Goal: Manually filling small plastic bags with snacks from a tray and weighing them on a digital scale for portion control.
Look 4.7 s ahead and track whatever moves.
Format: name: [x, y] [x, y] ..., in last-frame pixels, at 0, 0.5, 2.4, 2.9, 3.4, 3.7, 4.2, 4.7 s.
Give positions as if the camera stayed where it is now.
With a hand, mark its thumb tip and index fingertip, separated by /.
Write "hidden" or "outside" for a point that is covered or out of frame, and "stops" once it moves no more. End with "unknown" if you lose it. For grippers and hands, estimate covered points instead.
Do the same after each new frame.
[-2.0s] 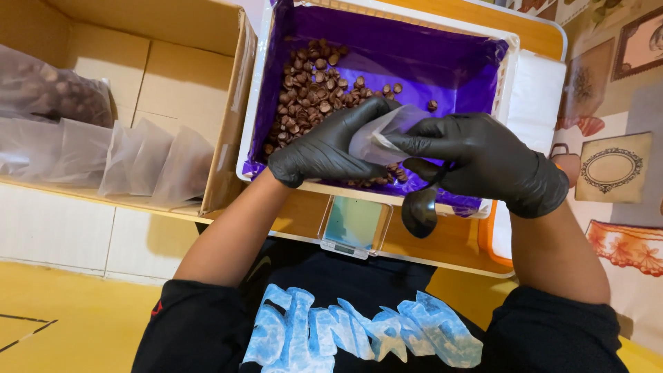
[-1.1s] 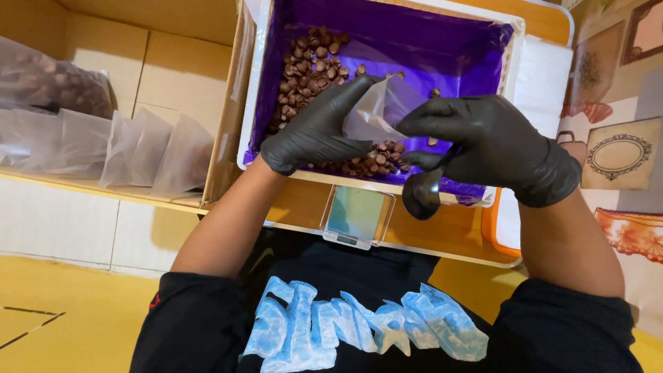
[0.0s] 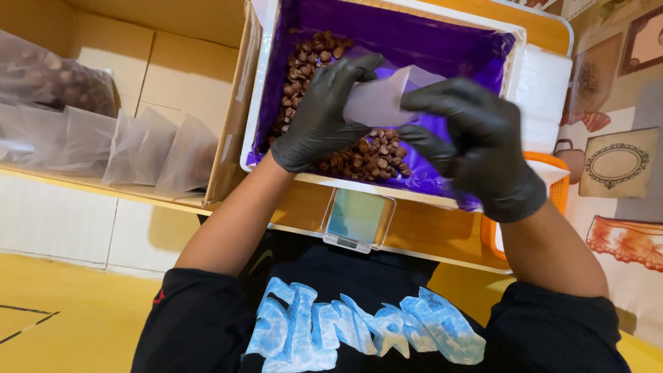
translucent plastic bag: [387, 97] [330, 49] [356, 73] [348, 72] [338, 79] [353, 100] [363, 116] [238, 57]
black spoon: [430, 112] [425, 80] hidden [358, 30] [381, 102] [402, 80] [405, 92] [406, 45]
left hand: [385, 122]/[375, 65] [339, 87]/[311, 37] [354, 104]/[339, 54] [354, 103]/[323, 42] [347, 92]/[315, 52] [357, 100]/[323, 58] [354, 95]/[331, 64] [310, 68]/[273, 46]
right hand: [407, 125]/[410, 97] [446, 81]/[448, 81] [414, 19]/[442, 21] [363, 29]/[363, 22] [373, 79]/[378, 54] [388, 81]/[401, 45] [400, 91]/[410, 58] [431, 51]/[423, 46]

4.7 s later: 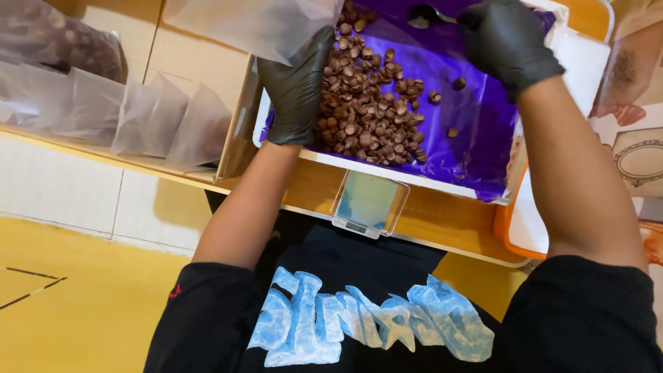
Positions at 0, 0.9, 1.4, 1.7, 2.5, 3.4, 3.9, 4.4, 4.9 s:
translucent plastic bag: [259, 21] [240, 33] [253, 27] [249, 28] [247, 35] [244, 35] [250, 26] [270, 17] [349, 22]
black spoon: [437, 18] [383, 75] [363, 96] [354, 98] [336, 98] [331, 103] [370, 108] [379, 121] [405, 89]
left hand: [335, 37]/[297, 10] [320, 32]/[303, 22] [269, 40]/[294, 20] [308, 40]/[293, 17] [323, 32]/[293, 16] [320, 33]/[294, 20] [327, 32]/[288, 11] [338, 35]/[306, 13] [356, 46]/[341, 14]
right hand: [465, 26]/[457, 20] [434, 72]/[391, 60] [412, 90]/[366, 88] [395, 88]/[368, 89] [360, 89]/[349, 87] [350, 98]/[347, 88] [400, 101]/[395, 102] [416, 116]/[377, 122] [422, 89]/[405, 87]

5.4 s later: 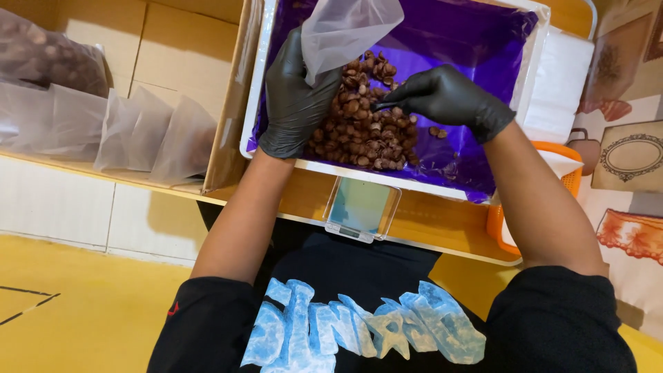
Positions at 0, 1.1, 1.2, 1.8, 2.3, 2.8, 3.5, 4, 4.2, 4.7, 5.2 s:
translucent plastic bag: [347, 31] [373, 44] [387, 52] [380, 7] [386, 28] [398, 75] [388, 66] [395, 74] [386, 81] [390, 63] [366, 30]
black spoon: [383, 106] outside outside outside [535, 45] [452, 67] [435, 64] [440, 69] [434, 78] [448, 63] [498, 8]
left hand: [337, 57]/[326, 29] [358, 93]/[359, 52] [360, 99]/[366, 59] [312, 48]/[303, 25] [303, 36]/[303, 6] [348, 81]/[343, 37] [345, 77]/[341, 47] [346, 84]/[346, 62] [358, 83]/[352, 63] [340, 70]/[342, 55] [276, 26]/[304, 15]

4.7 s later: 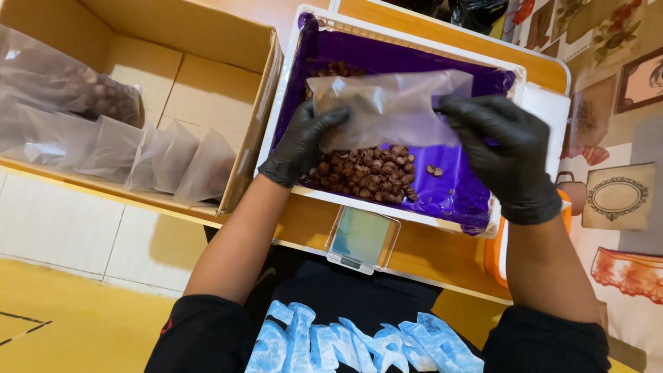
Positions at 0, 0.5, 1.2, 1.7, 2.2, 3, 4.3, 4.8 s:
translucent plastic bag: [387, 108] [368, 81] [359, 77] [349, 71] [357, 71] [380, 90] [378, 102] [379, 94]
black spoon: [433, 108] [474, 68] [374, 121] [386, 110] [509, 35] [434, 86] [431, 94] [434, 84]
left hand: [345, 111]/[347, 100] [294, 75]/[317, 68] [285, 76]/[305, 68] [282, 73]/[300, 65] [289, 73]/[307, 74] [338, 99]/[345, 85] [337, 85]/[345, 89] [332, 92]/[345, 79]
right hand: [450, 115]/[450, 102] [516, 79]/[507, 77] [388, 116]/[385, 118] [413, 102]/[406, 104] [560, 32]/[565, 56] [443, 93]/[436, 92] [426, 100]/[429, 120] [449, 90]/[428, 90]

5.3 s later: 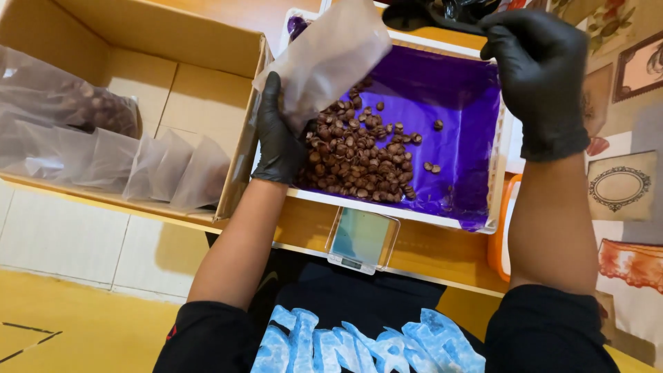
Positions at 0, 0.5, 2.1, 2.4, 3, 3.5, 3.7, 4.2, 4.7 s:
translucent plastic bag: [325, 58] [323, 60] [316, 70] [321, 63] [350, 75] [319, 68] [322, 70] [324, 73] [334, 69]
black spoon: [439, 21] [364, 118] [365, 117] [412, 81] [390, 90] [375, 96] [351, 124] [366, 112] [459, 32]
left hand: [277, 77]/[287, 67] [272, 78]/[284, 74] [278, 81]/[285, 71] [283, 78]/[285, 65] [306, 86]/[314, 70] [295, 88]/[292, 75] [295, 88]/[294, 75] [290, 89]/[286, 73] [302, 85]/[301, 71]
right hand: [490, 30]/[476, 30] [376, 112]/[374, 116] [385, 108]/[380, 108] [446, 72]/[443, 72] unknown

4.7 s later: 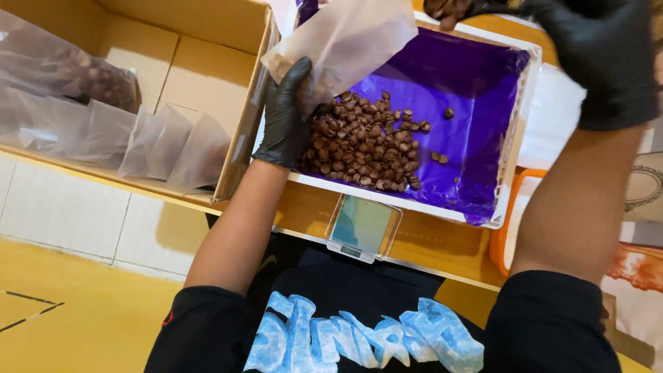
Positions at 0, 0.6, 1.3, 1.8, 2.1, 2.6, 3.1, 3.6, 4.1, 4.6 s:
translucent plastic bag: [344, 46] [368, 57] [379, 73] [379, 75] [378, 77] [374, 69] [379, 76] [373, 73] [374, 84] [372, 71]
black spoon: [483, 9] [437, 47] [436, 58] [439, 63] [437, 66] [437, 60] [443, 66] [436, 61] [431, 76] [429, 65]
left hand: [309, 61]/[309, 46] [333, 83]/[336, 60] [341, 90]/[348, 64] [341, 89]/[350, 66] [340, 89]/[348, 66] [336, 83]/[342, 61] [344, 85]/[339, 65] [345, 82]/[336, 62] [348, 86]/[337, 66] [342, 66]/[334, 57]
right hand: [510, 11]/[504, 14] [446, 34]/[448, 37] [451, 53]/[432, 49] [413, 70]/[413, 60] [413, 76]/[415, 61] [455, 68]/[430, 57] [426, 72]/[427, 77] [434, 64]/[434, 73] [406, 79]/[413, 89] [418, 74]/[426, 84]

